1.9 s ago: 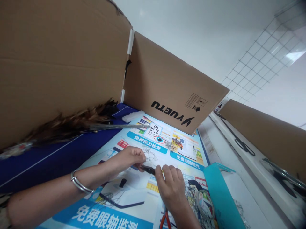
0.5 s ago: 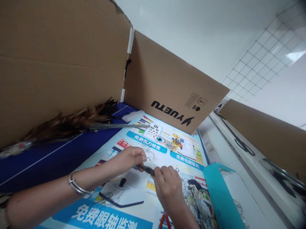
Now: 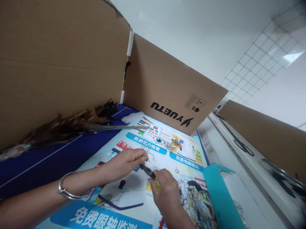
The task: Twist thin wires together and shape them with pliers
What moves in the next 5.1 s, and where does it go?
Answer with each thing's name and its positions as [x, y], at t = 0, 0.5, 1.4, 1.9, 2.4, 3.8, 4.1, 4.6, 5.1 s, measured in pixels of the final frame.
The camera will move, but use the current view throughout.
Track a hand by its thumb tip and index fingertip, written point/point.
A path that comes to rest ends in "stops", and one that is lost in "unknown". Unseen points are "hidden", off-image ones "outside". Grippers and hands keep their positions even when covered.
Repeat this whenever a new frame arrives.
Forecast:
yellow-handled pliers: [152, 175] [153, 176] [145, 179] [144, 180] [144, 180] [151, 177] stops
thin wire piece: hidden hidden hidden hidden [124, 191] [136, 172] [137, 174] [136, 173] [136, 172]
right hand: [152, 177]/[152, 174] [151, 179]/[150, 177] [145, 182]/[145, 177] [144, 183]/[144, 177] [143, 185]/[143, 179] [155, 178]/[153, 172] [157, 179]/[153, 172] [155, 178]/[152, 173] [150, 180]/[151, 175]

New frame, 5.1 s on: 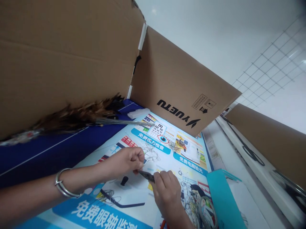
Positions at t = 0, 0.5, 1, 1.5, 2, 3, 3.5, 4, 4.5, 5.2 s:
yellow-handled pliers: [152, 178] [151, 181] [153, 180] [154, 177] [151, 177] [149, 180] [149, 179] [147, 180] stops
left hand: [144, 165]/[141, 164] [141, 167]/[141, 167] [142, 167]/[139, 171] [144, 162]/[138, 165] [143, 164]/[139, 169] [141, 169]/[139, 172] [143, 169]/[139, 171] [143, 165]/[138, 170] [141, 166]/[138, 173] [137, 163]/[134, 170]
right hand: [152, 179]/[154, 175] [152, 183]/[151, 182] [152, 184]/[151, 182] [153, 179]/[154, 175] [157, 179]/[155, 172] [157, 181]/[153, 174] [156, 180]/[152, 175] [149, 182]/[150, 177] [146, 184]/[147, 184] [143, 185]/[146, 180]

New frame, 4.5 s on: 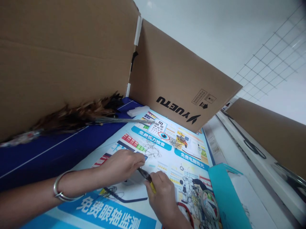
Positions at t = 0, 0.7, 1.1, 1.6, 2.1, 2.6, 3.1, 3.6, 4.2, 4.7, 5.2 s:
thin wire piece: [139, 167] [137, 164] [136, 165] [135, 166] [133, 170] [133, 169] [134, 170] [133, 170] [132, 172] [133, 170] [136, 167]
left hand: [142, 163]/[140, 169] [139, 159]/[136, 166] [139, 160]/[136, 165] [141, 162]/[135, 166] [143, 163]/[135, 168] [141, 163]/[135, 168] [141, 164]/[136, 169] [140, 165]/[136, 171] [139, 168]/[135, 176] [138, 164]/[133, 171] [141, 162]/[136, 167]
right hand: [148, 179]/[149, 180] [145, 181]/[148, 176] [146, 181]/[148, 176] [145, 181]/[148, 176] [143, 182]/[147, 177] [144, 183]/[148, 176] [145, 182]/[148, 175] [145, 182]/[148, 177] [144, 184]/[146, 183] [145, 183]/[147, 179] [148, 180]/[150, 177]

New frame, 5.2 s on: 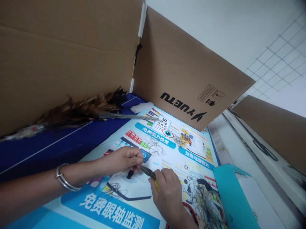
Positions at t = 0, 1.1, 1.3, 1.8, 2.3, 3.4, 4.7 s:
yellow-handled pliers: [153, 175] [152, 176] [152, 176] [151, 179] [148, 179] [148, 180] [153, 175]
thin wire piece: [140, 165] [139, 166] [139, 166] [138, 167] [123, 168] hidden hidden
thin wire piece: hidden hidden hidden hidden hidden [122, 193] [139, 162]
left hand: [145, 160]/[140, 164] [147, 161]/[140, 165] [145, 162]/[139, 166] [144, 162]/[139, 167] [123, 168]/[121, 173] [113, 190]/[115, 198] [144, 156]/[138, 162]
right hand: [152, 178]/[154, 175] [152, 178]/[154, 174] [152, 179]/[153, 176] [149, 180]/[150, 178] [148, 182]/[149, 178] [147, 184]/[148, 179] [151, 178]/[154, 171]

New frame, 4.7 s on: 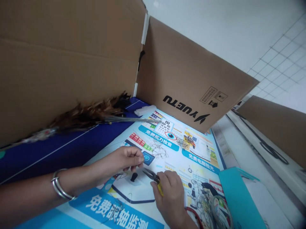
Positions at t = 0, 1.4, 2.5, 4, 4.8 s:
thin wire piece: [142, 165] [143, 172] [141, 176] [140, 174] [138, 176]
left hand: [147, 159]/[142, 164] [152, 161]/[145, 168] [143, 170]/[139, 179] [147, 168]/[143, 170] [146, 172]/[142, 173]
right hand: [155, 182]/[157, 174] [163, 179]/[161, 173] [151, 186]/[154, 186] [159, 182]/[158, 175] [158, 184]/[156, 176]

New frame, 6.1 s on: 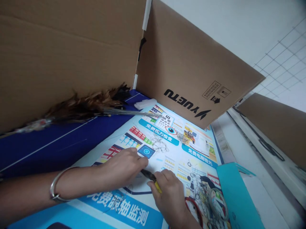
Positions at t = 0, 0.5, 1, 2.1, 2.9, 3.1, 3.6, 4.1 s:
thin wire piece: [142, 169] [142, 171] [141, 160] [127, 161] hidden hidden hidden hidden
thin wire piece: hidden hidden hidden hidden hidden hidden [126, 202] [134, 193]
left hand: [138, 166]/[139, 169] [138, 167]/[139, 170] [140, 157]/[138, 162] [123, 160]/[123, 166] [113, 201]/[117, 209] [112, 204]/[116, 211] [118, 203]/[127, 215] [133, 192]/[133, 204]
right hand: [150, 179]/[154, 180] [150, 183]/[152, 179] [148, 181]/[150, 176] [148, 182]/[149, 176] stops

